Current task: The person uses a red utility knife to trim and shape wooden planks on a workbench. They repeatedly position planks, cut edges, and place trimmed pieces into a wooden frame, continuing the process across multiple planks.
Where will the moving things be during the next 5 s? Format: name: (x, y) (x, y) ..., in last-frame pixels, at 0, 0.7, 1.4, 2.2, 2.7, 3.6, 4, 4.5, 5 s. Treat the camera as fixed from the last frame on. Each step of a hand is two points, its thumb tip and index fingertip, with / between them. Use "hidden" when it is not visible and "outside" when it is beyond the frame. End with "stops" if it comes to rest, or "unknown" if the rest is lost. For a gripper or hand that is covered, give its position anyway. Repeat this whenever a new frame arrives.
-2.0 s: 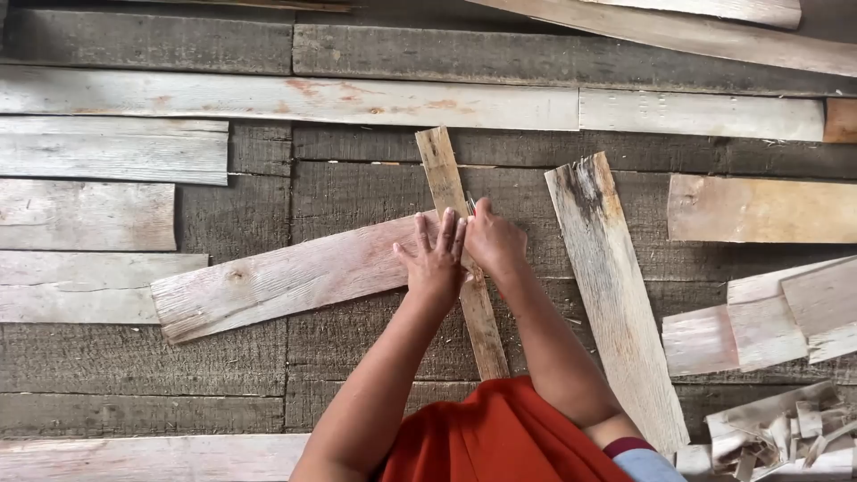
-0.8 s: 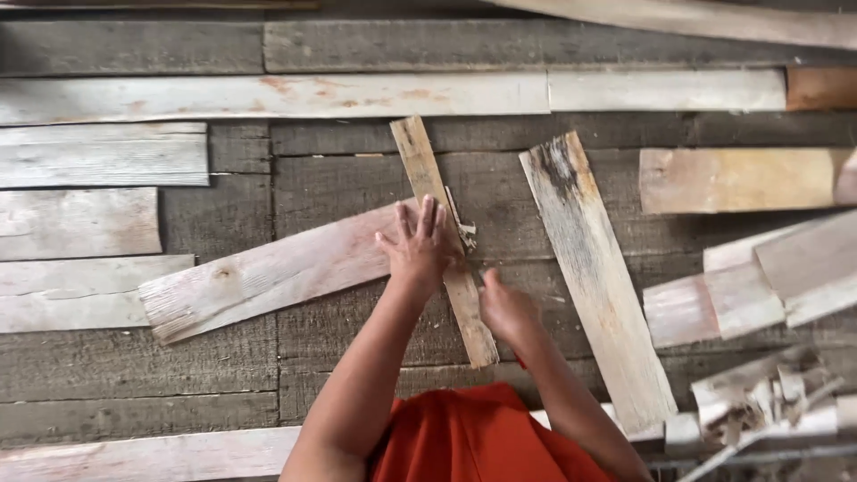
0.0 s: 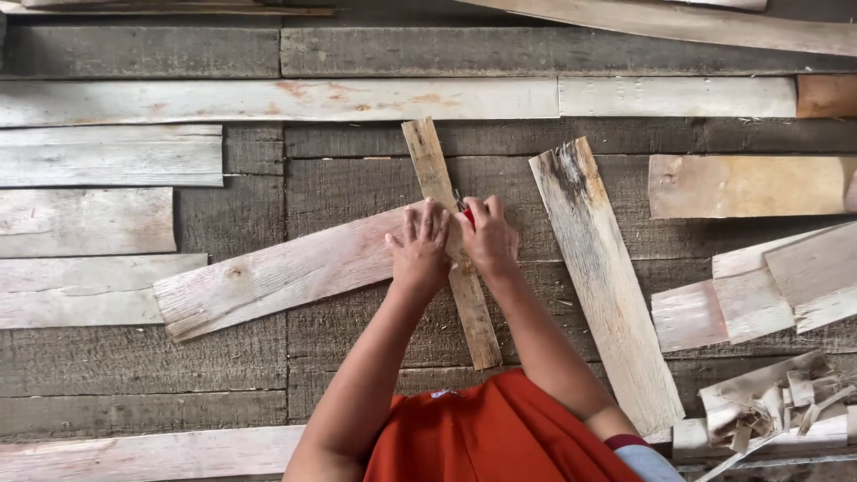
red utility knife: (466, 213) (471, 281) (441, 354) stops
narrow wooden straightedge slat: (451, 244) (453, 244) (455, 243) (485, 206) (513, 157) (548, 186) (562, 190) (529, 205) (529, 205)
pinkish plank with a knot: (308, 269) (303, 270) (304, 273) (310, 284) (339, 290) (355, 277) (352, 292) (355, 280) (357, 281)
left hand: (450, 265)/(446, 218) (442, 265)/(444, 220) (419, 263)/(437, 220) (408, 244)/(407, 238) (375, 253)/(364, 244) (346, 236)/(344, 246) (418, 267)/(398, 230) (419, 293)/(437, 239) (416, 290)/(437, 241)
right hand: (464, 220)/(469, 206) (467, 289)/(467, 282) (494, 254)/(488, 249) (500, 265)/(499, 264) (507, 239)/(511, 231) (532, 242)/(538, 236) (546, 250)/(552, 242) (492, 243)/(494, 235) (463, 244)/(461, 235)

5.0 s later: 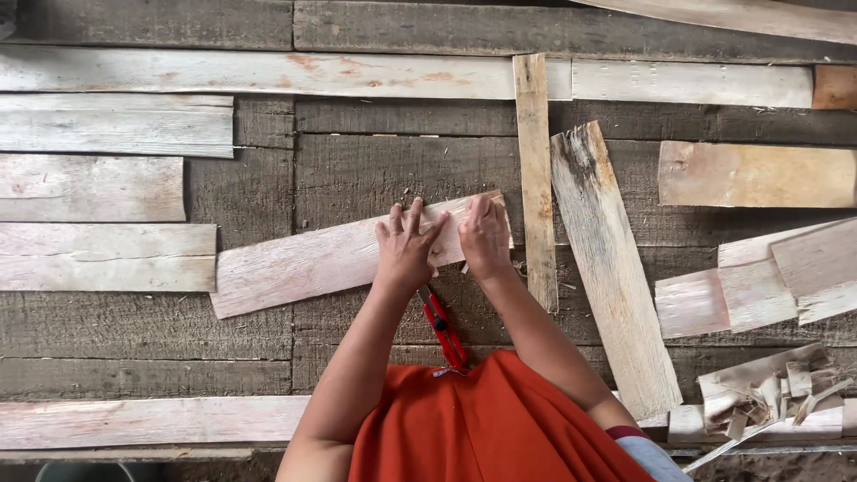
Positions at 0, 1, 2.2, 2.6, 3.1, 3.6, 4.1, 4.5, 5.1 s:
pinkish plank with a knot: (362, 254) (360, 254) (346, 238) (268, 324) (205, 349) (204, 334) stops
pale plank with a long crack: (99, 257) (99, 257) (99, 257) (99, 257) (99, 257) (111, 267) (81, 266) (62, 264) (58, 269)
left hand: (419, 266)/(443, 217) (427, 274)/(436, 208) (325, 267)/(280, 247) (175, 330)/(153, 343) (129, 356)/(89, 355) (85, 291)/(50, 280) (70, 268)/(30, 266) (66, 270)/(33, 261) (210, 288)/(198, 264)
right hand: (468, 222)/(467, 212) (507, 266)/(507, 261) (426, 300)/(447, 232) (354, 337)/(343, 285) (245, 315)/(238, 288) (202, 285)/(214, 256) (192, 265)/(212, 248) (183, 252)/(195, 235) (235, 287)/(231, 282)

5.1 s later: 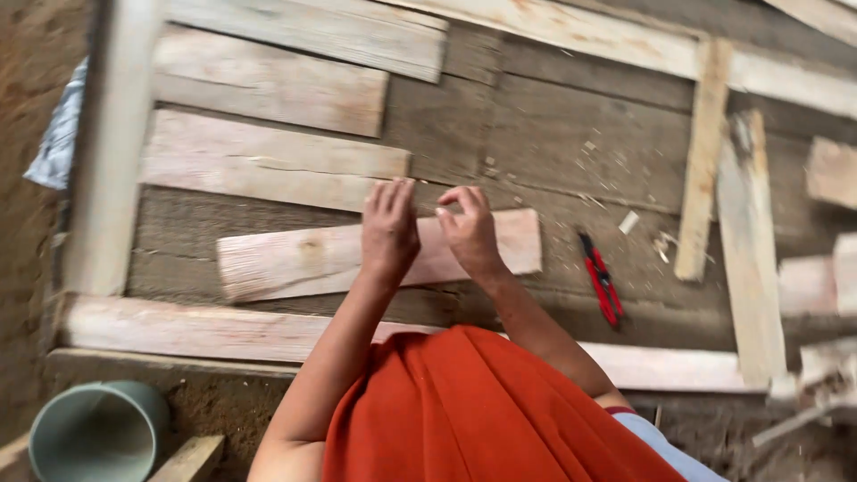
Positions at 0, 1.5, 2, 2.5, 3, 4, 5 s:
red utility knife: (601, 281) (325, 167) (319, 162) (308, 156) (304, 154) (316, 153) (314, 150)
pale plank with a long crack: (274, 163) (267, 163) (256, 152) (256, 149) stops
left hand: (411, 209)/(413, 181) (288, 197)/(219, 172) (292, 195)/(218, 161) (292, 197)/(218, 161) (292, 193)/(218, 161) (285, 188)/(216, 155) (296, 197)/(220, 151)
right hand: (442, 211)/(445, 204) (332, 184)/(327, 154) (324, 178)/(323, 153) (314, 171)/(311, 144) (313, 168)/(310, 142) (324, 168)/(321, 144) (322, 164)/(319, 140)

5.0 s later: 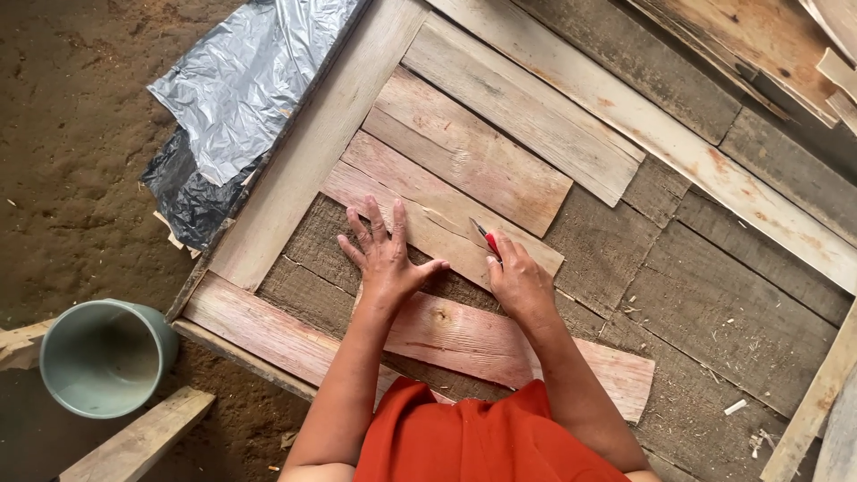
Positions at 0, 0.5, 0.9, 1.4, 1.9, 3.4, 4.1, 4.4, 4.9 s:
red utility knife: (491, 244) (495, 244) (493, 242) (500, 255) (464, 316) (434, 309) (403, 287) stops
pinkish plank with a knot: (502, 348) (502, 348) (502, 348) (502, 348) (504, 343) (475, 312) (442, 288) (438, 286) (436, 284)
left hand: (446, 270)/(400, 203) (445, 271)/(398, 205) (444, 271)/(399, 204) (444, 267)/(398, 202) (390, 263)/(367, 219) (383, 273)/(346, 247) (376, 265)/(335, 240) (382, 263)/(338, 235) (375, 258)/(336, 231)
right hand: (491, 257)/(493, 229) (493, 255)/(493, 229) (493, 256)/(492, 230) (489, 273)/(496, 247) (464, 339)/(466, 311) (434, 328)/(443, 301) (401, 306)/(410, 279) (400, 306)/(409, 279) (396, 303)/(402, 277)

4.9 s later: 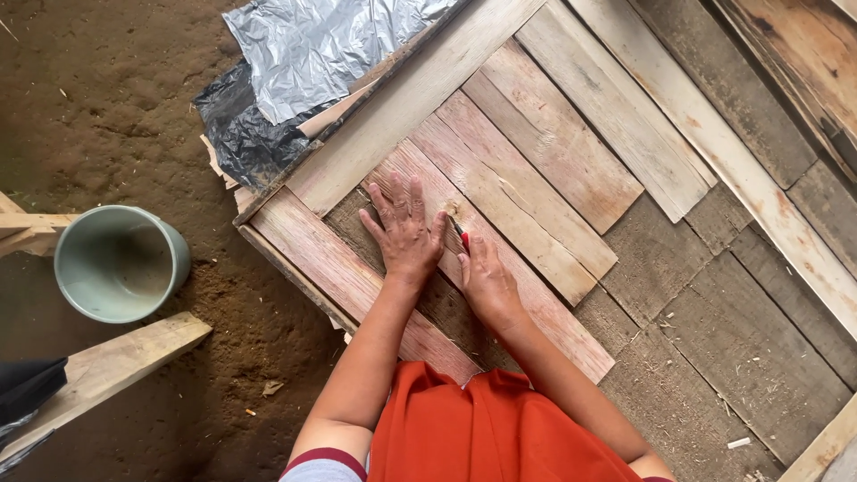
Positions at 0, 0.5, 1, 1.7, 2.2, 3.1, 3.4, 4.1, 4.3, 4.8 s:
red utility knife: (465, 240) (464, 238) (468, 240) (490, 270) (479, 311) (455, 350) (521, 315) (618, 247) (630, 230) (623, 226)
pinkish plank with a knot: (486, 256) (488, 255) (487, 255) (490, 263) (487, 267) (490, 268) (488, 267) (482, 273) stops
left hand: (444, 214)/(415, 178) (444, 216)/(416, 179) (445, 215)/(416, 179) (448, 217)/(431, 177) (445, 237)/(445, 201) (453, 263)/(440, 226) (461, 262)/(441, 222) (542, 196)/(520, 150) (547, 164)/(518, 121) (547, 155)/(520, 112)
right hand: (461, 258)/(468, 236) (462, 256)/(468, 235) (465, 254)/(471, 231) (476, 308)/(497, 255) (471, 329)/(479, 315) (455, 367)/(463, 355) (496, 325)/(520, 312) (608, 255)/(627, 235) (621, 240)/(640, 219) (614, 234)/(627, 213)

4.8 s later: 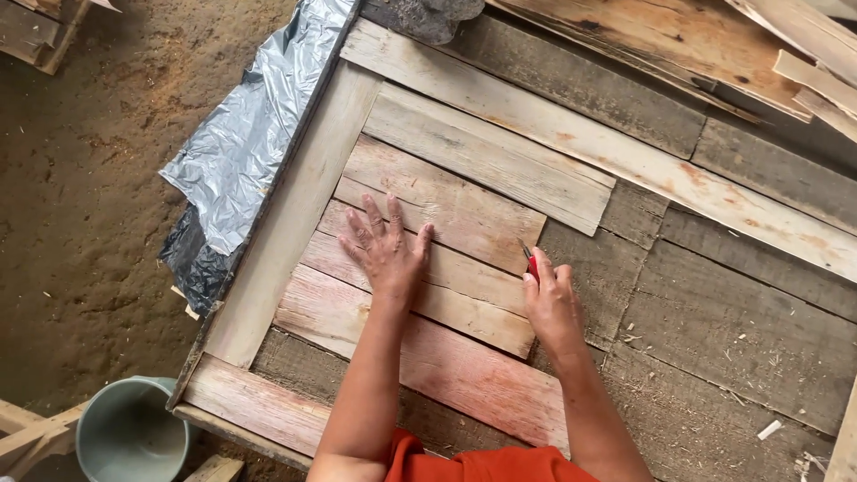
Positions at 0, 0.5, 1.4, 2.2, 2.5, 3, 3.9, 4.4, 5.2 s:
red utility knife: (533, 266) (534, 266) (537, 264) (484, 305) (482, 305) (483, 306) (481, 306) (480, 306) (460, 329)
left hand: (432, 228)/(391, 198) (432, 225)/(393, 197) (433, 226)/(393, 194) (373, 267)/(337, 243) (370, 263)/(339, 238) (337, 247)/(312, 227) (419, 245)/(404, 219) (419, 243)/(405, 218) (373, 285)/(351, 263)
right hand: (526, 279)/(533, 251) (529, 277)/(536, 250) (529, 274)/(537, 247) (472, 336)/(483, 293) (470, 336)/(483, 292) (471, 335)/(483, 291) (474, 337)/(480, 289) (474, 334)/(481, 290) (459, 352)/(456, 317)

